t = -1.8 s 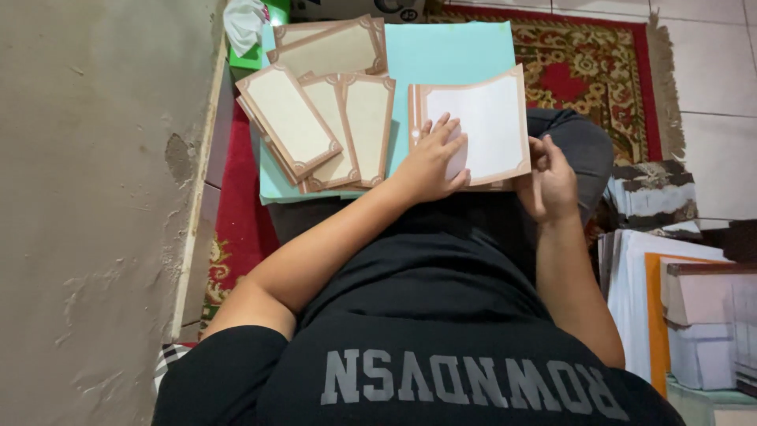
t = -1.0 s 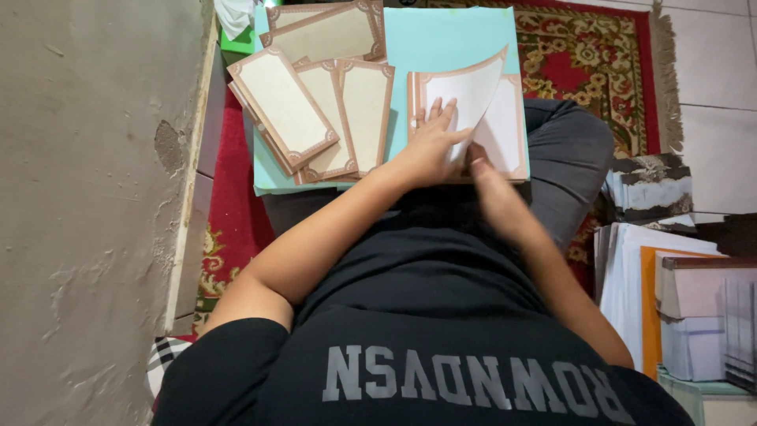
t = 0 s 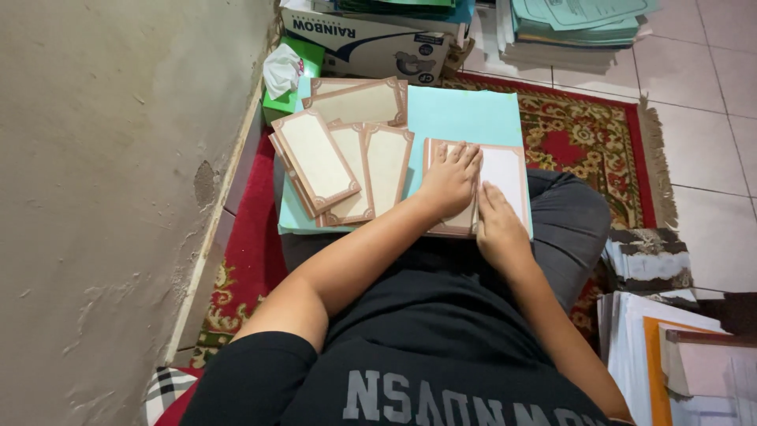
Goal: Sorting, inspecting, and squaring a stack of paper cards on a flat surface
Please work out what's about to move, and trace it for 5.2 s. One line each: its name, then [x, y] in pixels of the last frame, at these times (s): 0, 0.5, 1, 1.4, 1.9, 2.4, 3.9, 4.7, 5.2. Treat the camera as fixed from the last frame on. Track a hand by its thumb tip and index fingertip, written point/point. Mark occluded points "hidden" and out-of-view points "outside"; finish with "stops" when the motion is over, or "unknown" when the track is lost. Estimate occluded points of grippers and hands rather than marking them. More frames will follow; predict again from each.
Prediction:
brown-bordered folding card: [452, 188] [451, 186] [450, 186] [449, 187] [450, 186] [449, 186] [454, 146] hidden hidden
stack of cream cards with brown borders: [339, 167] [339, 167] [339, 167] [339, 167] [339, 167] [339, 167] [339, 167] [330, 171] [330, 140]
left hand: [474, 182]/[481, 155] [469, 179]/[473, 151] [466, 177]/[470, 148] [465, 175]/[465, 146] [466, 174]/[467, 144] [470, 172]/[477, 145] [464, 234]/[464, 204] [312, 163]/[292, 146] [319, 163]/[298, 154]
right hand: [484, 222]/[477, 189] [480, 187]/[474, 154] [479, 181]/[470, 147] [478, 190]/[477, 161] [480, 224]/[480, 195] [480, 224]/[480, 191] [466, 175]/[468, 174] [340, 176]/[342, 151] [364, 156]/[355, 131]

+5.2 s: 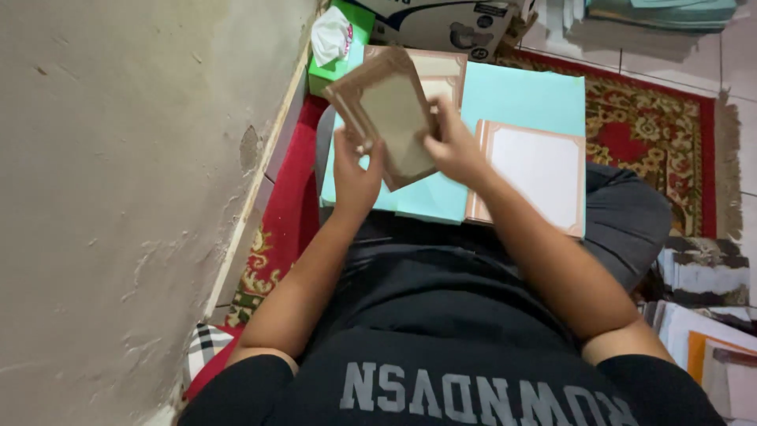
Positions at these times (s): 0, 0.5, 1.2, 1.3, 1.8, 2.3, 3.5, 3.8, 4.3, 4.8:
stack of cream cards with brown borders: [388, 118] [414, 99] [382, 145] [381, 143] [407, 119] [377, 164] [395, 147] [392, 152] [399, 145] [403, 151]
left hand: [374, 142]/[355, 131] [397, 111]/[345, 60] [366, 141]/[340, 121] [364, 137]/[339, 118] [386, 109]/[340, 83] [356, 160]/[325, 123] [372, 174]/[342, 115] [375, 176]/[348, 125] [371, 182]/[354, 129] [367, 177]/[357, 130]
right hand: [420, 139]/[414, 110] [422, 107]/[435, 34] [387, 159]/[389, 115] [392, 147]/[385, 106] [412, 124]/[417, 97] [389, 169]/[388, 128] [441, 181]/[443, 115] [395, 204]/[403, 110] [359, 196]/[360, 118] [448, 170]/[449, 130]

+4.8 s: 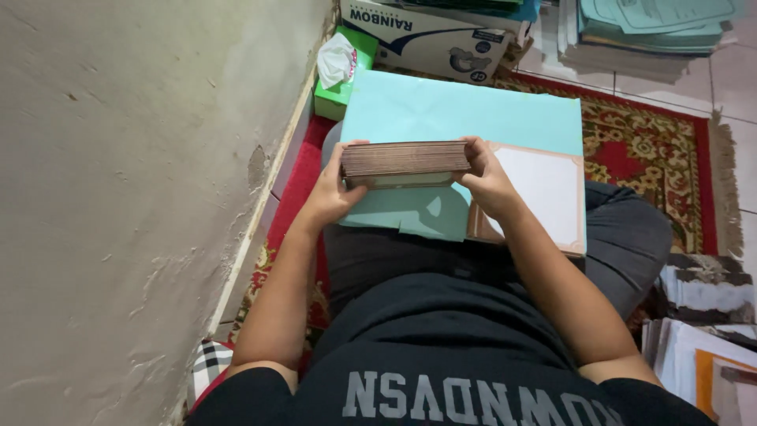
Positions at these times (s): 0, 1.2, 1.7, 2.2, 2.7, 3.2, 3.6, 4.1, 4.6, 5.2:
stack of cream cards with brown borders: [406, 163] [400, 158] [405, 159] [402, 157] [403, 156] [405, 155] [412, 155] [414, 153] [423, 147] [415, 149]
left hand: [371, 189]/[361, 144] [385, 161]/[371, 158] [384, 162]/[371, 157] [384, 162]/[370, 158] [370, 150]/[366, 136] [367, 149]/[366, 138] [378, 169]/[358, 136] [378, 153]/[365, 132] [385, 148]/[377, 134] [377, 160]/[367, 143]
right hand: [449, 181]/[450, 143] [426, 172]/[427, 128] [388, 163]/[385, 145] [458, 155]/[455, 142] [456, 151]/[455, 140] [455, 160]/[458, 145] [446, 164]/[455, 145] [447, 162]/[456, 144] [459, 152]/[465, 132] [453, 160]/[463, 140]

